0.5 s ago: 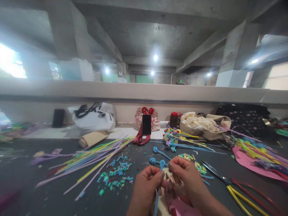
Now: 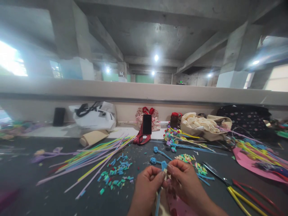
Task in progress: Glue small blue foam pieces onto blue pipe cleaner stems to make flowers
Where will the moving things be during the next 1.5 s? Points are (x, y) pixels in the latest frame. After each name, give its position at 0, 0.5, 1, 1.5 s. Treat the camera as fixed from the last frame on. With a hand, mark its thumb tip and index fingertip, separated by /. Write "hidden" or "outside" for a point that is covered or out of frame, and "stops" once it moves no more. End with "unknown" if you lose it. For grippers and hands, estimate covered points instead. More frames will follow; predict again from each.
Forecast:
right hand: (168, 167)/(170, 173) (168, 167)/(169, 173) (168, 167)/(169, 173) (172, 162)/(167, 171)

